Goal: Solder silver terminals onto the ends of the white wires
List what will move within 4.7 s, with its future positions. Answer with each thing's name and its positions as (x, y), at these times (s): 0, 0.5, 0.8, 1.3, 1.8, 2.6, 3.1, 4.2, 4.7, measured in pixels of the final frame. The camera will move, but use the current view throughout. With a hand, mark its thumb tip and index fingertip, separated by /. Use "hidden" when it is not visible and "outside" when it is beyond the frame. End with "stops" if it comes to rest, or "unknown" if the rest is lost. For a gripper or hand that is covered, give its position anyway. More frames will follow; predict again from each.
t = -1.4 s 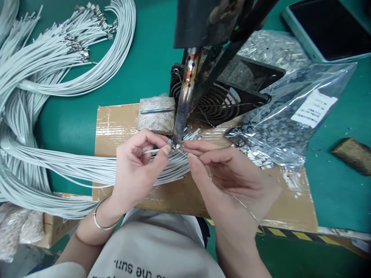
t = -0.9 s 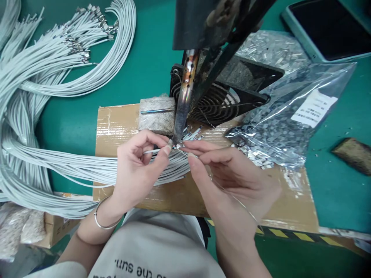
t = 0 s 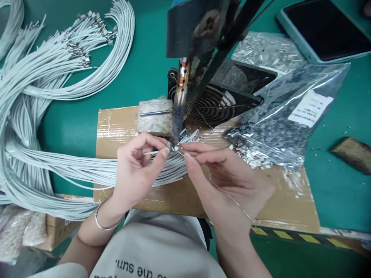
thin solder wire: (221, 190) (222, 190) (222, 191) (222, 203) (226, 188) (218, 193) (217, 192) (215, 192) outside
white wire: (148, 154) (148, 154) (149, 155) (151, 157) (149, 156) (148, 155) (148, 154) (147, 155) (155, 176)
small silver terminal: (177, 148) (177, 147) (177, 149) (176, 154) (179, 151) (178, 149) (177, 149) (176, 149) (187, 175)
left hand: (169, 149)/(167, 154) (169, 149)/(167, 154) (171, 151)/(168, 155) (171, 155)/(170, 159) (171, 152)/(168, 156) (169, 149)/(169, 153) (168, 149)/(167, 155) (168, 149)/(165, 155) (175, 174)/(172, 182)
right hand: (186, 158)/(191, 165) (185, 159)/(189, 163) (189, 157)/(193, 158) (185, 162)/(173, 155) (211, 157)/(205, 135) (189, 170)/(200, 178) (188, 169)/(196, 176) (187, 168)/(194, 175) outside/(353, 172)

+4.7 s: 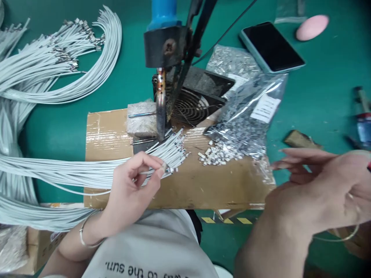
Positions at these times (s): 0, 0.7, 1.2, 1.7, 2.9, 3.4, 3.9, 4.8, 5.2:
brown cleaning sponge: (301, 141) (311, 146) (160, 149) (161, 154) (165, 155) (224, 155) (314, 155) stops
thin solder wire: (350, 232) (263, 197) (215, 177) (205, 185) (209, 186) (260, 221) outside (209, 215) (212, 211)
white wire: hidden hidden hidden hidden hidden hidden (119, 191) (147, 205) (144, 200)
left hand: (162, 169)/(160, 176) (147, 271)/(166, 253) (152, 153)/(149, 138) (149, 153)/(155, 146) (154, 155)/(158, 151) (133, 188)/(142, 189) (134, 191)/(141, 194) (167, 200)/(166, 205) (165, 192)/(163, 202)
right hand: (357, 155)/(293, 155) (332, 143)/(351, 144) (170, 147)/(183, 146) (171, 153)/(176, 158) (171, 154)/(178, 156) unknown

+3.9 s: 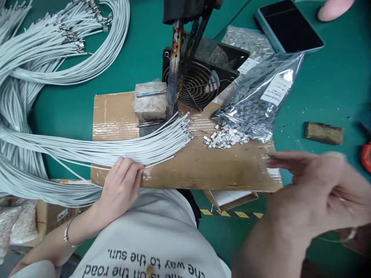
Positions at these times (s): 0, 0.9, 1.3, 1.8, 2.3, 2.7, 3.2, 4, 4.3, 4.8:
thin solder wire: (343, 239) (213, 185) (217, 180) (208, 179) (212, 185) (211, 186) (201, 188) (204, 163) (241, 157) (251, 161)
white wire: (125, 168) (153, 178) (151, 172) (151, 172) (152, 171) (154, 174) (150, 165) (151, 164) (146, 160) (148, 158)
left hand: (139, 169)/(145, 172) (172, 174)/(171, 179) (171, 166)/(168, 175) (172, 166)/(167, 176) (168, 168)/(165, 177) (170, 167)/(166, 177) (169, 158)/(165, 164) (169, 161)/(168, 164) (163, 155)/(163, 159) (168, 155)/(165, 158)
right hand: (309, 155)/(266, 158) (176, 169)/(176, 172) (186, 164)/(180, 163) (176, 169)/(173, 166) (177, 171)/(172, 171) (178, 168)/(176, 178) (174, 165)/(168, 161) (193, 153)/(191, 167) (207, 137)/(208, 141) (204, 144)/(212, 144)

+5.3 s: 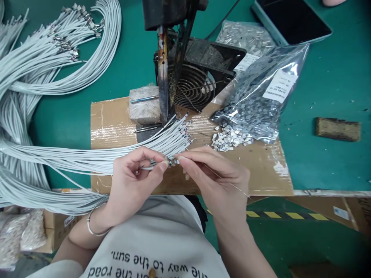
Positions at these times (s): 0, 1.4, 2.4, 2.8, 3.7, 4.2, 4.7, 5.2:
thin solder wire: (220, 177) (221, 181) (205, 154) stops
white wire: (147, 168) (147, 160) (142, 138) stops
small silver terminal: (175, 161) (176, 155) (167, 127) stops
left hand: (166, 162)/(164, 166) (166, 157)/(165, 161) (160, 133)/(159, 137) (160, 130)/(158, 133) (160, 128)/(159, 131) (160, 131)/(158, 133) stops
right hand: (181, 158)/(175, 160) (203, 153)/(187, 138) (180, 139)/(184, 145) (180, 136)/(184, 140) (179, 136)/(184, 140) (178, 137)/(182, 141) stops

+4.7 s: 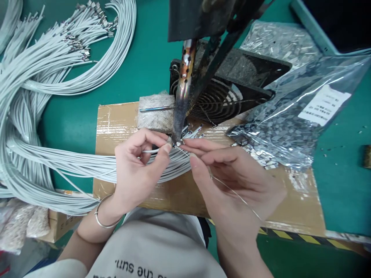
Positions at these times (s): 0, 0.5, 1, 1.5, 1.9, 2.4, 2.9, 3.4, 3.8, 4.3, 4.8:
thin solder wire: (223, 184) (224, 185) (224, 184) (224, 184) (224, 184) (223, 185) (224, 186) (222, 186) (223, 186) (346, 190) (337, 272)
white wire: (148, 151) (148, 151) (148, 152) (148, 153) (149, 152) (148, 153) (148, 153) (148, 154) (150, 155) (154, 185) (156, 209)
small silver terminal: (179, 143) (179, 144) (179, 143) (179, 145) (179, 145) (179, 145) (179, 145) (180, 146) (180, 147) (189, 181) (189, 217)
left hand: (169, 147)/(168, 151) (168, 147)/(168, 151) (169, 148)/(168, 151) (170, 148)/(168, 153) (170, 149)/(169, 153) (169, 149)/(168, 152) (170, 150)/(168, 154) (169, 149)/(169, 153) (170, 151)/(170, 157) (174, 181)/(173, 187) (142, 191)/(149, 193)
right hand: (190, 158)/(196, 166) (189, 158)/(194, 165) (188, 157)/(194, 163) (189, 157)/(195, 162) (190, 157)/(194, 161) (188, 157)/(191, 161) (187, 157)/(190, 161) (187, 157)/(188, 160) (187, 159)/(191, 163) outside/(300, 157) outside/(272, 176)

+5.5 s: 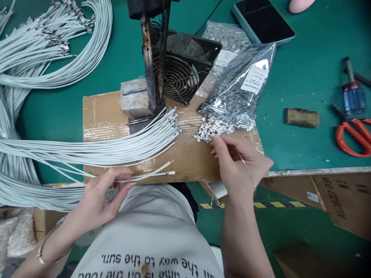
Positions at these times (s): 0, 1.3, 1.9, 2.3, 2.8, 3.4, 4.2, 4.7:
thin solder wire: (245, 165) (198, 162) (242, 154) (202, 159) (197, 166) (201, 165) (202, 165) (194, 171)
white wire: (145, 175) (141, 161) (139, 169) (142, 164) (142, 162) (147, 161) (146, 165) (148, 167)
small silver terminal: hidden hidden (212, 140) (176, 156) (166, 156) (169, 159) (168, 161) (169, 157)
left hand: (128, 183)/(134, 175) (164, 155)/(161, 159) (170, 172)/(175, 173) (165, 156)/(161, 165) (165, 153)/(159, 163) (164, 159)/(158, 163) (165, 160)/(159, 167) (165, 156)/(164, 163)
right hand: (215, 138)/(211, 138) (167, 155)/(163, 152) (213, 136)/(215, 137) (178, 152)/(175, 152) (169, 156)/(163, 153) (171, 158)/(166, 154) (169, 161)/(171, 163) (170, 159)/(167, 156)

